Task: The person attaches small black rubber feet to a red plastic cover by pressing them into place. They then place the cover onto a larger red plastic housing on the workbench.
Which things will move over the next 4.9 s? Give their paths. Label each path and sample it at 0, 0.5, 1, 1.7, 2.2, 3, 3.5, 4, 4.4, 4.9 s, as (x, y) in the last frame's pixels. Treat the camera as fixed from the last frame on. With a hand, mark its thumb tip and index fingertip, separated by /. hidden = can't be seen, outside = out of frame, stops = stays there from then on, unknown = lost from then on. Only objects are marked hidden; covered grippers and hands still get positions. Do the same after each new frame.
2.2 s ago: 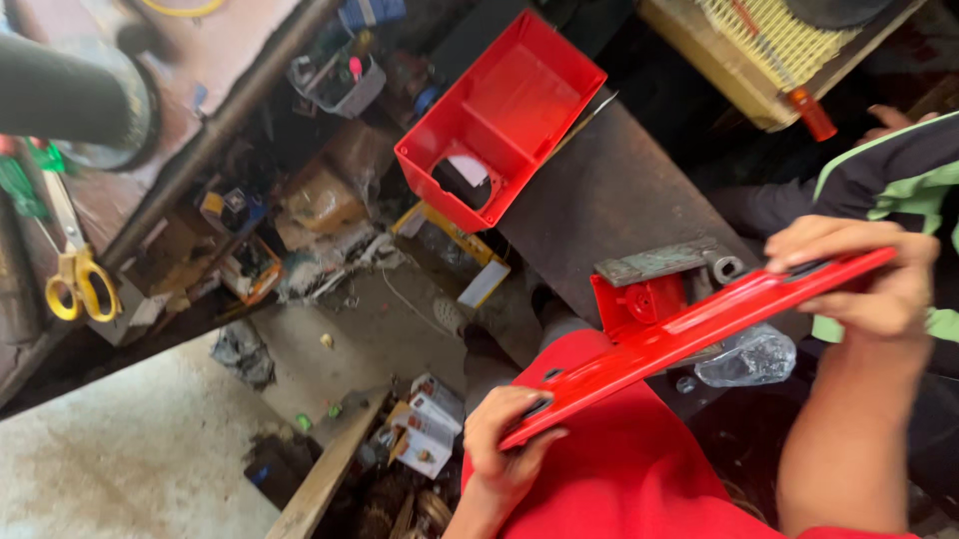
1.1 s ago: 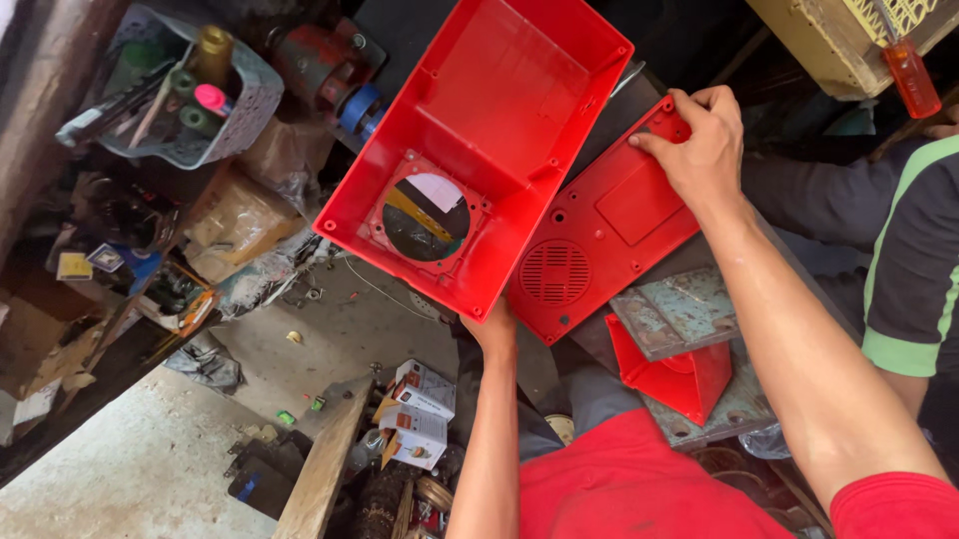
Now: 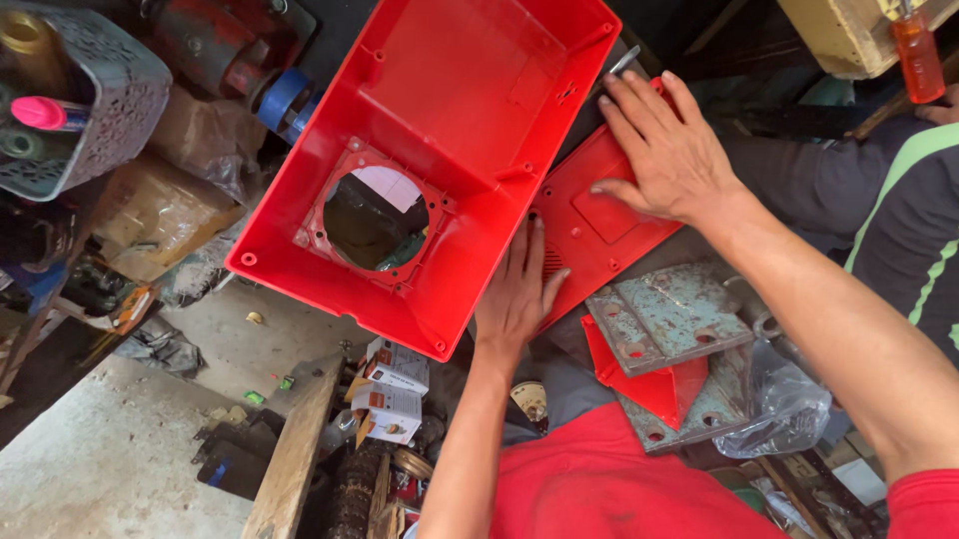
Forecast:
red plastic cover with vent: (602, 210) (597, 217) (597, 219) (598, 220) (597, 215) (586, 212) (596, 202) (587, 216) (590, 229) (609, 411)
left hand: (565, 265)/(525, 219) (468, 288)/(455, 276) (454, 284)/(445, 261) (450, 284)/(445, 265) (464, 283)/(452, 266) (455, 296)/(447, 283) (469, 295)/(467, 295) (471, 310)/(476, 313) (475, 301)/(476, 300) (498, 449)/(499, 430)
right hand: (595, 192)/(605, 101) (629, 144)/(653, 82) (632, 132)/(643, 81) (647, 129)/(645, 83) (641, 130)/(635, 89) (658, 122)/(679, 108) (674, 115)/(686, 104) (673, 117)/(687, 112) (668, 124)/(685, 124) (731, 328)/(729, 304)

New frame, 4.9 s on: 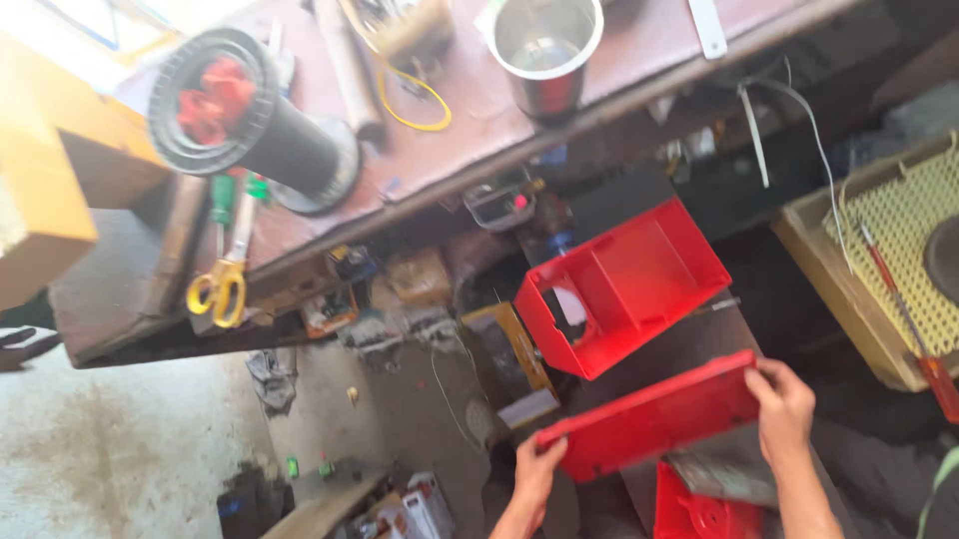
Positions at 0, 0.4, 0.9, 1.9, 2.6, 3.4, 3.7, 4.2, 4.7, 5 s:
red plastic cover with vent: (653, 418) (587, 489) (586, 493) (625, 451) (592, 430) (578, 370) (603, 344) (593, 334) (579, 343) (595, 355)
left hand: (565, 435)/(565, 427) (506, 512)/(504, 481) (483, 511)/(467, 492) outside outside (381, 358)/(376, 338) (410, 364)/(426, 334) (471, 403)/(479, 380) (470, 392)/(471, 371) (499, 386)/(499, 360)
right hand: (744, 365)/(744, 352) (706, 478)/(681, 437) (666, 471)/(651, 451) (926, 476)/(835, 430) (914, 340)/(896, 356) (711, 525)/(700, 466) (741, 473)/(739, 452) (706, 443)/(703, 412) (677, 438)/(677, 418) (678, 447)/(677, 434)

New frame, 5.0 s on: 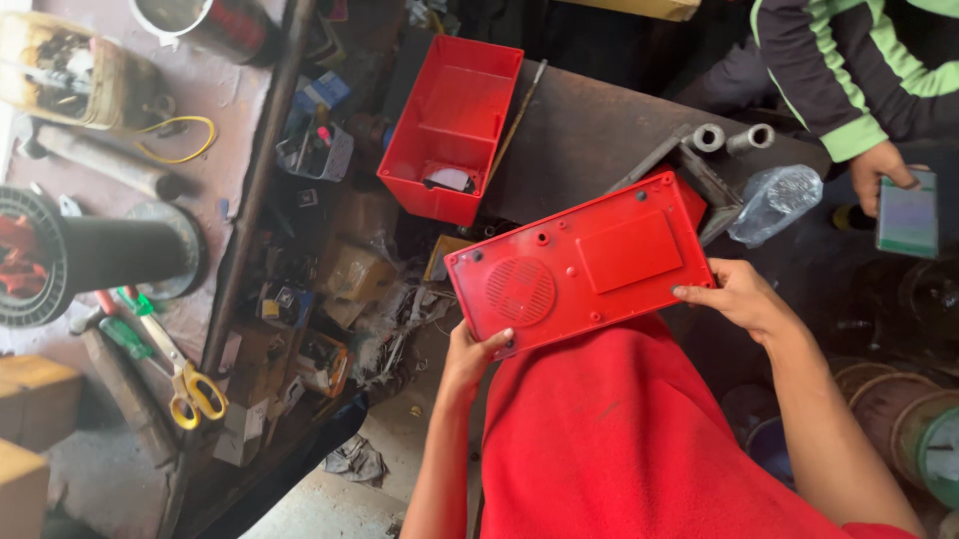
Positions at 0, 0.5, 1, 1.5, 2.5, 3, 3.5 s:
red plastic cover with vent: (580, 265) (636, 262) (578, 202) (527, 194) (568, 176) stops
left hand: (510, 327)/(502, 310) (556, 287)/(559, 268) (527, 277)/(526, 267) (520, 248)/(511, 239) (481, 337)/(476, 340) (520, 317)/(517, 317) (525, 299)/(518, 296)
right hand: (678, 291)/(676, 283) (719, 307)/(723, 293) (693, 242)/(712, 214) (675, 259)/(688, 232) (654, 243)/(667, 225) (764, 243)/(770, 246) (809, 234)/(803, 255)

